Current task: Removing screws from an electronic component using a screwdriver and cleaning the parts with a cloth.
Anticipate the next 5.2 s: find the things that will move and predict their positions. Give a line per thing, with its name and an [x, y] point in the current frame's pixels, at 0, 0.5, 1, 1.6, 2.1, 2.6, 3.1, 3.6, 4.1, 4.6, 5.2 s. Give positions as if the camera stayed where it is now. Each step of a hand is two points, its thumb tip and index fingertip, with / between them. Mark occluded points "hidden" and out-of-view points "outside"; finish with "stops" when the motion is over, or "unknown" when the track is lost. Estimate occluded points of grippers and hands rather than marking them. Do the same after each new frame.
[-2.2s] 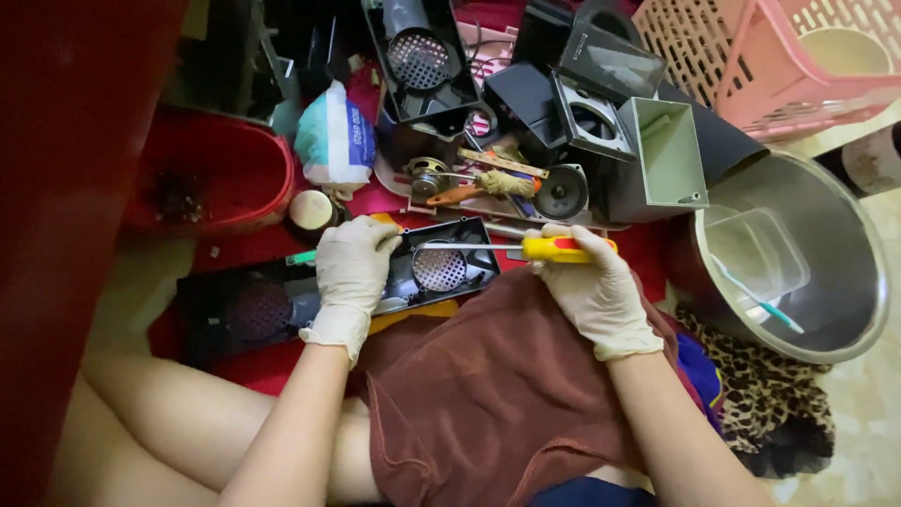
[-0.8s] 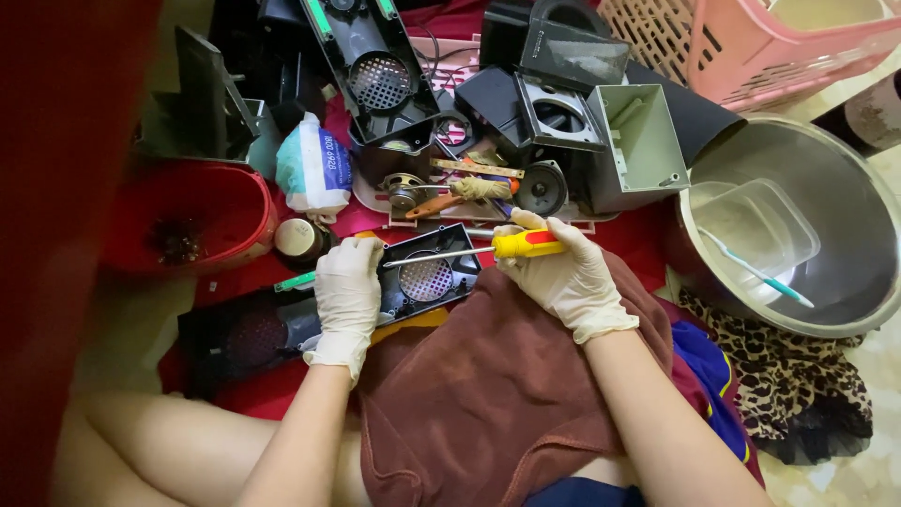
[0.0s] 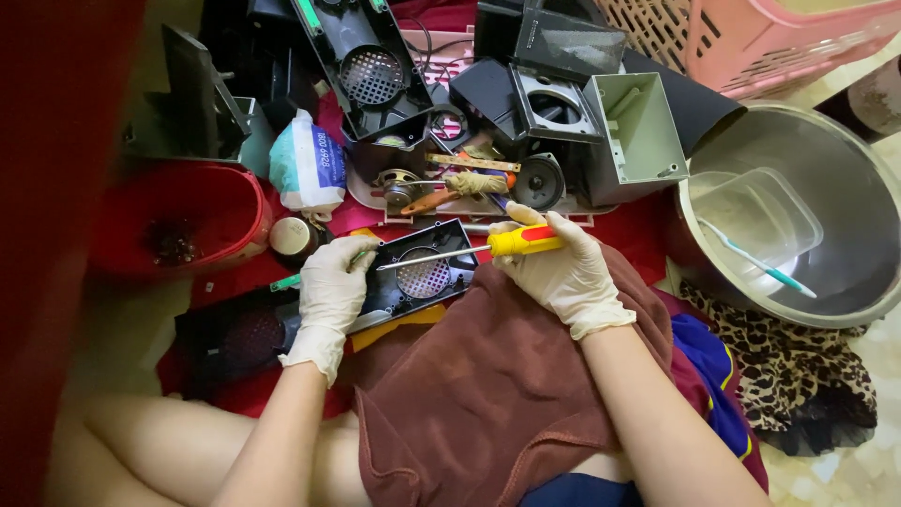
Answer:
yellow and red screwdriver: [490, 246] [491, 248] [489, 248] [487, 248] [482, 248] [470, 252] [454, 251] [456, 259] [463, 259] [254, 263] [221, 294]
long black speaker housing: [329, 304] [329, 304] [328, 305] [323, 307] [323, 307] [323, 307] [323, 307] [323, 307] [323, 307] [316, 320] [318, 321]
left hand: [374, 253]/[380, 244] [375, 250]/[378, 242] [377, 251]/[379, 249] [371, 231]/[368, 233] [277, 204]/[260, 202] [227, 201]/[208, 200] [222, 212]/[205, 204] [237, 232]/[186, 201] [239, 284]/[209, 254] [270, 320]/[244, 294] [267, 313]/[250, 289]
right hand: [556, 212]/[515, 201] [557, 211]/[513, 199] [553, 209]/[510, 198] [555, 208]/[510, 198] [544, 209]/[503, 200] [523, 217]/[488, 203] [503, 220]/[463, 202] [506, 213]/[468, 200] [498, 244]/[475, 223] [230, 234]/[248, 232] [184, 272]/[212, 263]

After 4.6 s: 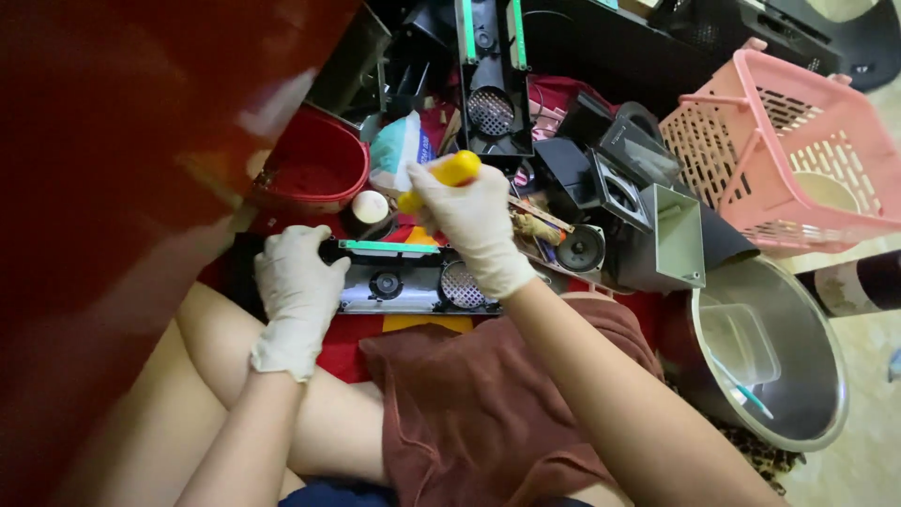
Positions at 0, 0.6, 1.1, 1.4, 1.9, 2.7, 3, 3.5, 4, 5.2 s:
yellow and red screwdriver: [412, 200] [373, 213] [368, 205] [368, 210] [342, 179] [368, 170] [370, 167] [374, 182] [384, 193] [374, 188]
long black speaker housing: [374, 282] [372, 284] [374, 283] [377, 288] [382, 282] [390, 274] [392, 271] [391, 272] stops
left hand: [344, 264]/[331, 232] [341, 257]/[333, 231] [343, 261]/[334, 232] [348, 258]/[336, 234] [351, 254]/[341, 232] [415, 298]/[339, 216] [418, 297]/[342, 215] [415, 295]/[342, 217] [414, 295]/[342, 214] [380, 208]/[362, 172]
right hand: [414, 168]/[418, 175] [361, 182]/[377, 186] [355, 191]/[362, 184] [356, 184]/[363, 179] [321, 196]/[334, 181] [347, 127]/[378, 128] [352, 134]/[369, 120] [382, 188]/[363, 171] [401, 188]/[398, 185] [381, 198]/[358, 167]

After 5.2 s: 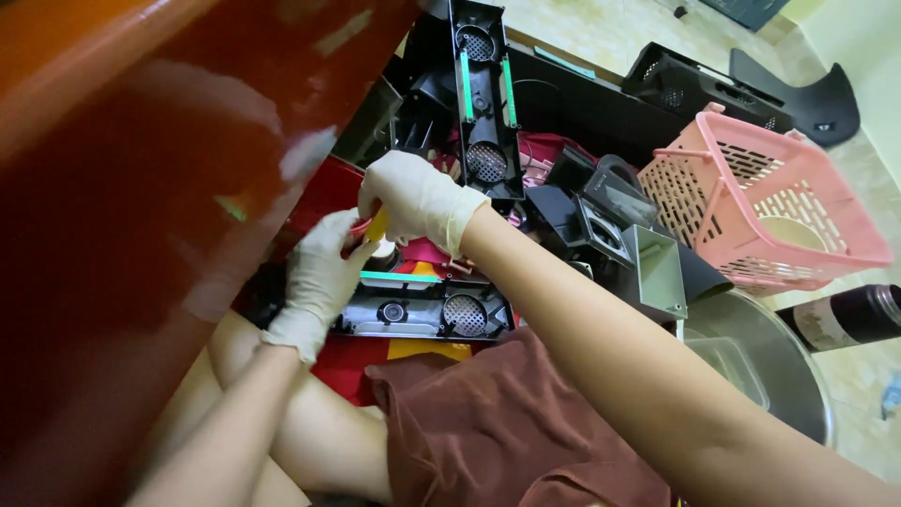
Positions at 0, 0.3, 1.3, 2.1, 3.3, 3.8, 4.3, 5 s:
yellow and red screwdriver: [374, 231] [357, 223] [366, 232] [371, 226] stops
left hand: [378, 250]/[363, 218] [367, 246]/[358, 237] [372, 253]/[364, 247] [374, 246]/[363, 240] [380, 258]/[368, 249] stops
right hand: [381, 239]/[361, 213] [345, 209]/[368, 190] [345, 205]/[374, 197] [353, 190]/[381, 188] [367, 234]/[364, 214] [356, 191]/[384, 188] [382, 223]/[367, 209] [370, 223]/[360, 208]

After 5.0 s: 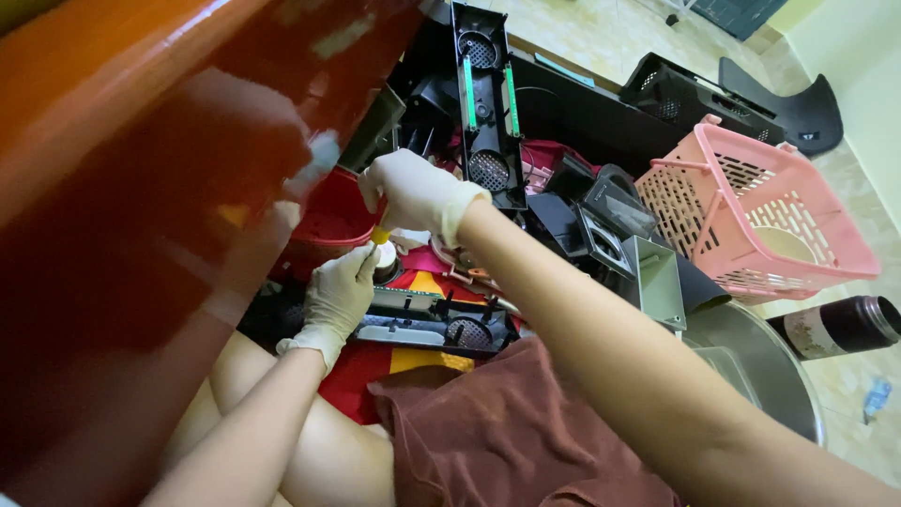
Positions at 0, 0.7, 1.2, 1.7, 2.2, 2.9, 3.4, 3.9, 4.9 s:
yellow and red screwdriver: [379, 237] [374, 242] [373, 239] [376, 239] [373, 244] [371, 248] [418, 234] [554, 314] [568, 321]
left hand: [381, 255]/[372, 255] [379, 260]/[373, 255] [381, 260]/[372, 256] [381, 257]/[371, 255] [381, 258]/[368, 257] [379, 259]/[367, 260] [385, 283]/[363, 239] [373, 276]/[367, 265] [369, 257]/[369, 260]
right hand: [377, 229]/[367, 213] [362, 242]/[366, 221] [356, 212]/[384, 209] [346, 204]/[378, 198] [345, 206]/[373, 203] [360, 239]/[368, 218] [417, 220]/[431, 212] [589, 303]/[589, 308] [607, 317]/[596, 310]

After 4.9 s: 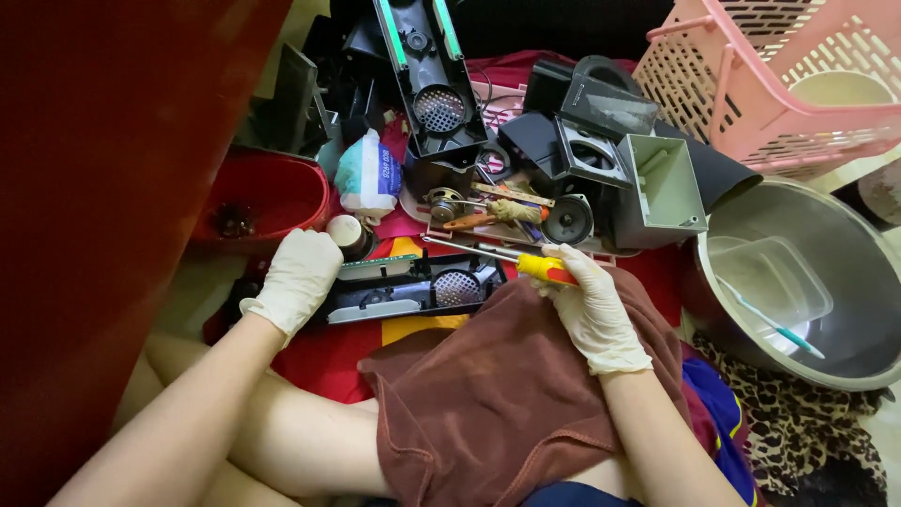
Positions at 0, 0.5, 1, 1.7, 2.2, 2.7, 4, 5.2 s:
yellow and red screwdriver: [521, 262] [534, 254] [555, 249] [555, 249] [552, 250] [555, 249] [510, 234] [356, 219]
long black speaker housing: [366, 294] [369, 294] [366, 295] [367, 296] [367, 296] [369, 295] [428, 312] [422, 316]
green circuit board strip: [377, 262] [377, 262] [360, 313] [370, 295] [397, 255] [401, 261] hidden hidden
left hand: [322, 248]/[324, 251] [379, 318]/[353, 262] [355, 326]/[353, 257] [361, 299]/[371, 280] [409, 275]/[390, 245] [398, 343]/[384, 247] [435, 350]/[442, 258] [448, 336]/[449, 261]
right hand: [558, 247]/[551, 241] [579, 242]/[569, 235] [607, 238]/[585, 232] [609, 238]/[583, 229] [608, 237]/[585, 230] [610, 238]/[590, 231] [546, 237]/[553, 206] [321, 169]/[345, 154]

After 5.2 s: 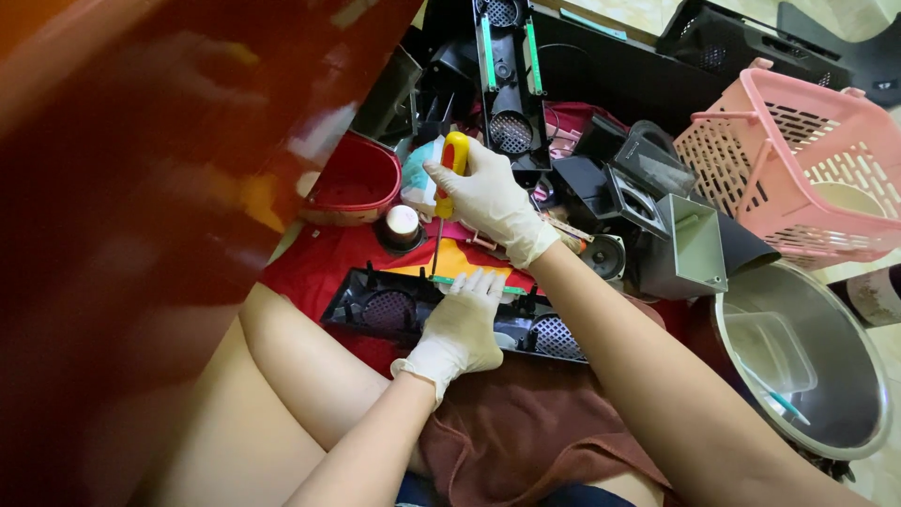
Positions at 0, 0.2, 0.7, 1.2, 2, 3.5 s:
right hand: [432, 156]/[449, 150] [431, 156]/[449, 151] [423, 164]/[439, 156] [449, 157]/[469, 156] [438, 158]/[457, 156] [439, 161]/[456, 155]

